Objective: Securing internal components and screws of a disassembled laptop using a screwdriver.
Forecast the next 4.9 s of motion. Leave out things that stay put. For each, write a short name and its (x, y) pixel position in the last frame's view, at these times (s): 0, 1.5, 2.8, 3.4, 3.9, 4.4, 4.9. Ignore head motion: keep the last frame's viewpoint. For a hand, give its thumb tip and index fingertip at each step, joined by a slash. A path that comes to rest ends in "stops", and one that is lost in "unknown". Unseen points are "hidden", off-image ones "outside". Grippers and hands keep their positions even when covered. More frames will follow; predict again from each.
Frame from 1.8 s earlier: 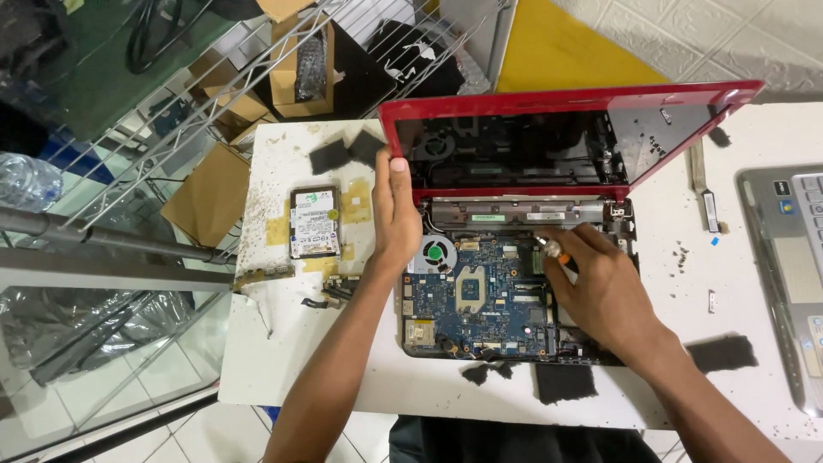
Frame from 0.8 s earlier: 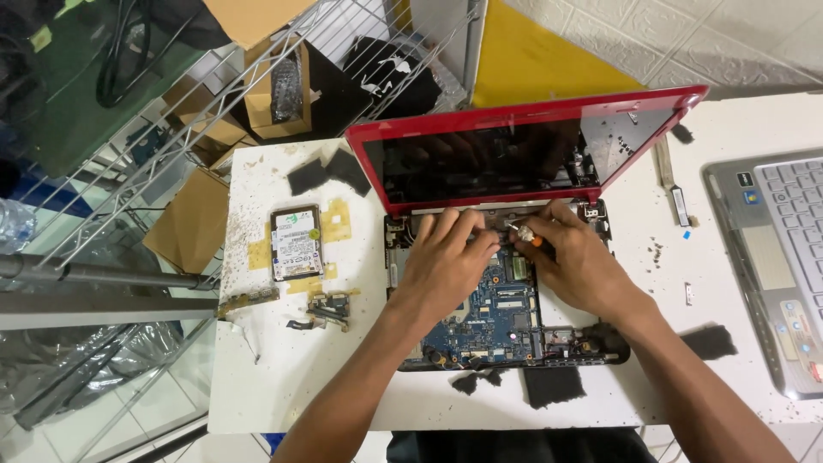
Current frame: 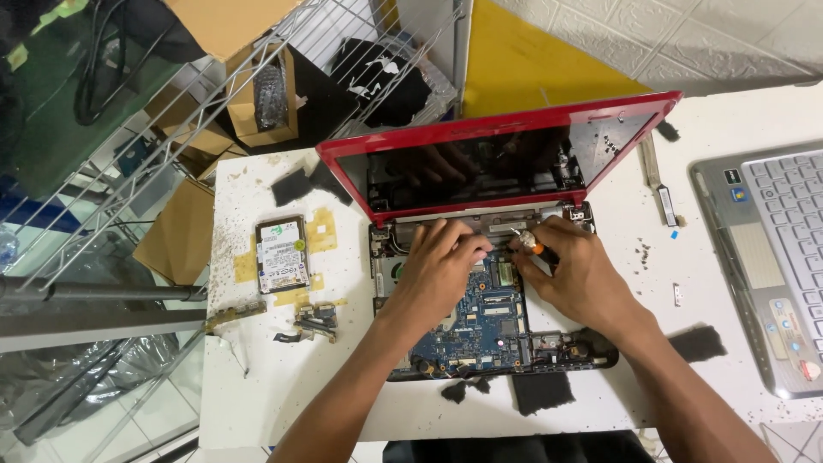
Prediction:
orange and black screwdriver: (538, 248) (597, 228) (606, 248) (578, 259) (526, 260) (513, 247) (519, 249)
left hand: (484, 252)/(483, 252) (479, 269)/(508, 248) (467, 273)/(498, 245) (465, 266)/(483, 257) (459, 264)/(470, 255) (463, 264)/(463, 259) (404, 261)/(413, 259)
right hand: (520, 260)/(528, 255) (564, 230)/(555, 230) (575, 253)/(567, 257) (547, 264)/(557, 276) (516, 266)/(517, 262) (507, 258)/(504, 240) (509, 258)/(506, 246)

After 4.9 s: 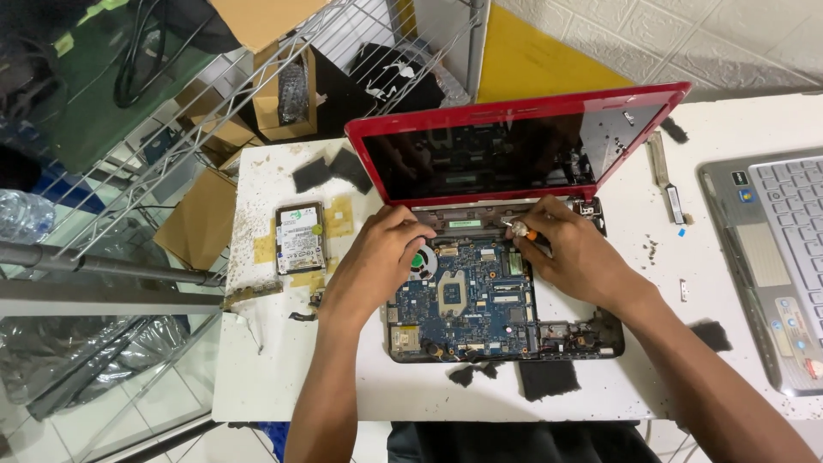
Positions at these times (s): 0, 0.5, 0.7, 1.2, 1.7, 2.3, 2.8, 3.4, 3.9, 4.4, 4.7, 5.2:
orange and black screwdriver: (531, 235) (532, 235) (532, 234) (529, 235) (462, 243) (453, 239) (504, 227) (540, 222) (632, 236) (598, 252) stops
left hand: (422, 241)/(429, 240) (409, 244)/(419, 246) (407, 243)/(414, 245) (412, 247)/(415, 250) (414, 246)/(416, 244) (412, 247)/(411, 246) (417, 249)/(416, 252) (424, 243)/(418, 242) (438, 242)/(463, 231) (489, 261)/(514, 226) (486, 260)/(520, 235) (483, 260)/(525, 241)
right hand: (521, 243)/(519, 232) (518, 243)/(520, 238) (517, 242)/(522, 238) (515, 241)/(516, 237) (459, 254)/(449, 242) (442, 257)/(442, 245) (489, 239)/(488, 234) (523, 233)/(526, 230) (604, 243)/(594, 225) (577, 258)/(572, 249) (574, 256)/(585, 265) (580, 258)/(579, 256)

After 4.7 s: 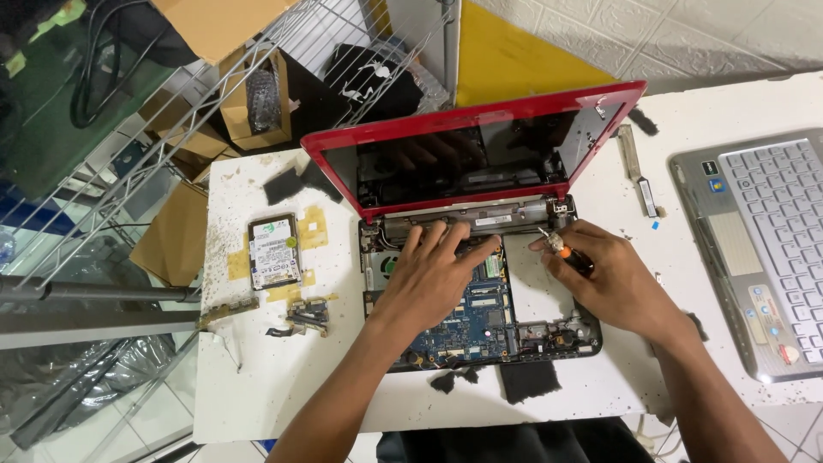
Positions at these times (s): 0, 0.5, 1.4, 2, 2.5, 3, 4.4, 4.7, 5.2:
orange and black screwdriver: (567, 252) (572, 251) (573, 247) (592, 258) (603, 254) (600, 257) (605, 262) (604, 264) (597, 264)
left hand: (460, 266)/(492, 238) (456, 265)/(498, 245) (414, 245)/(459, 231) (311, 239)/(341, 239) (292, 234)/(320, 236) (387, 291)/(392, 292) (401, 289)/(397, 294) (406, 297)/(393, 298) (385, 309)/(401, 287)
right hand: (545, 259)/(556, 267) (550, 261)/(551, 258) (555, 258)/(536, 254) (577, 236)/(550, 249) (591, 229)/(564, 240) (587, 232)/(564, 243) (590, 242)/(569, 257) (588, 242)/(562, 250) (580, 246)/(555, 253)

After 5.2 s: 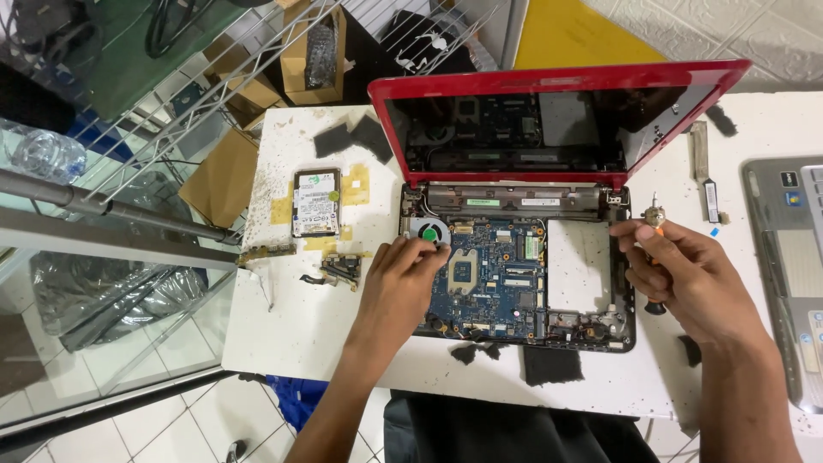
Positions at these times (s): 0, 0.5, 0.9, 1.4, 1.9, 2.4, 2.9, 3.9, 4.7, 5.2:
orange and black screwdriver: (655, 252) (666, 250) (665, 248) (670, 248) (669, 249) (669, 250) (672, 249) (685, 252) (744, 277) (741, 303)
left hand: (424, 268)/(444, 248) (429, 263)/(431, 273) (440, 261)/(441, 255) (427, 266)/(440, 264) (401, 267)/(436, 259) (418, 267)/(445, 249) (414, 264)/(440, 260) (388, 262)/(392, 257) (430, 308)/(462, 273) (430, 306)/(466, 286)
right hand: (640, 231)/(609, 236) (652, 227)/(627, 239) (653, 226)/(619, 230) (656, 227)/(625, 232) (653, 227)/(621, 233) (655, 229)/(620, 233) (658, 227)/(623, 231) (677, 229)/(641, 232) (746, 259)/(702, 251) (740, 280)/(694, 276)

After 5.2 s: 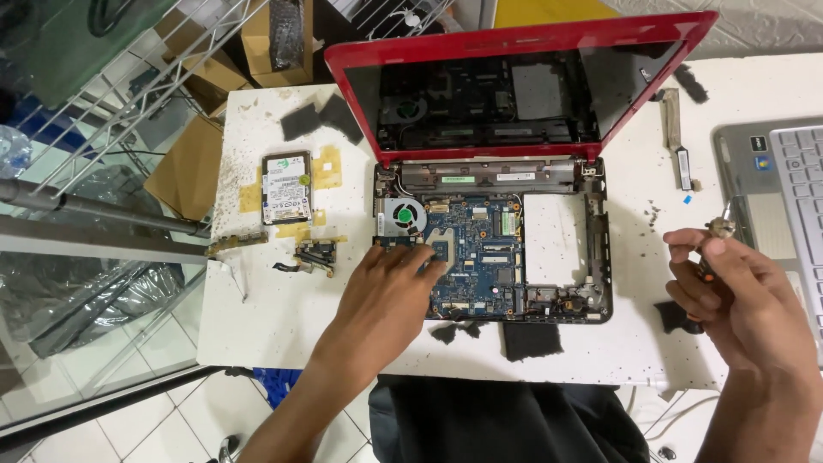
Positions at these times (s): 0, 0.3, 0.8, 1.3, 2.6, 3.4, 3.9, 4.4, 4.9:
orange and black screwdriver: (710, 264) (692, 281) (625, 287) (602, 281) (528, 344) (523, 347) (512, 340) (505, 346) (500, 341)
left hand: (404, 287)/(440, 264) (444, 320)/(448, 303) (454, 317)/(449, 315) (453, 309)/(450, 305) (462, 313)/(466, 303) (459, 315)/(462, 300) (464, 317)/(468, 307) (457, 317)/(461, 301) (457, 314)/(456, 299)
right hand: (708, 241)/(665, 240) (688, 263)/(647, 260) (602, 279)/(576, 283) (578, 275)/(554, 278) (525, 334)/(499, 313) (515, 336)/(494, 312) (512, 331)/(483, 306) (500, 330)/(471, 309) (495, 331)/(469, 310)

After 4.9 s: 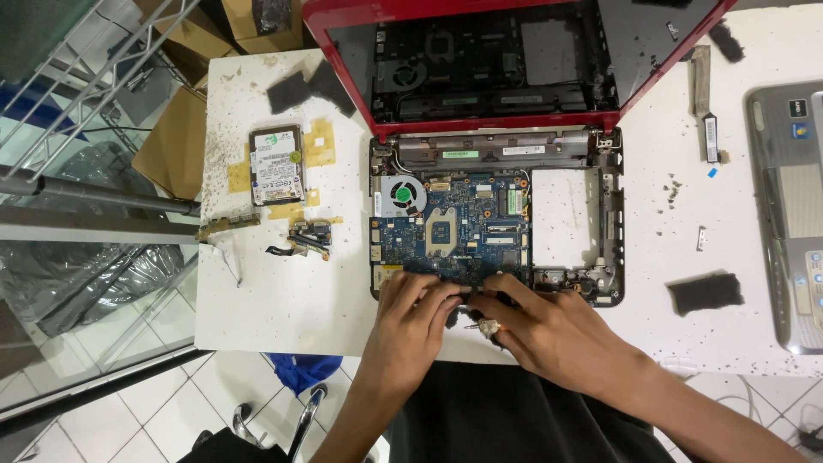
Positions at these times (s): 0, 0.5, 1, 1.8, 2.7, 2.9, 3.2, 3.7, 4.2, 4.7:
orange and black screwdriver: (503, 333) (501, 328) (500, 325) (499, 333) (493, 303) (496, 298) (496, 298) (484, 310) (478, 311) (641, 269)
right hand: (497, 322)/(470, 300) (492, 314)/(470, 290) (497, 312)/(465, 288) (494, 318)/(462, 295) (480, 303)/(468, 286) (471, 301)/(468, 286) (481, 304)/(466, 287) (476, 307)/(475, 288) (479, 303)/(474, 293) (611, 273)/(601, 248)

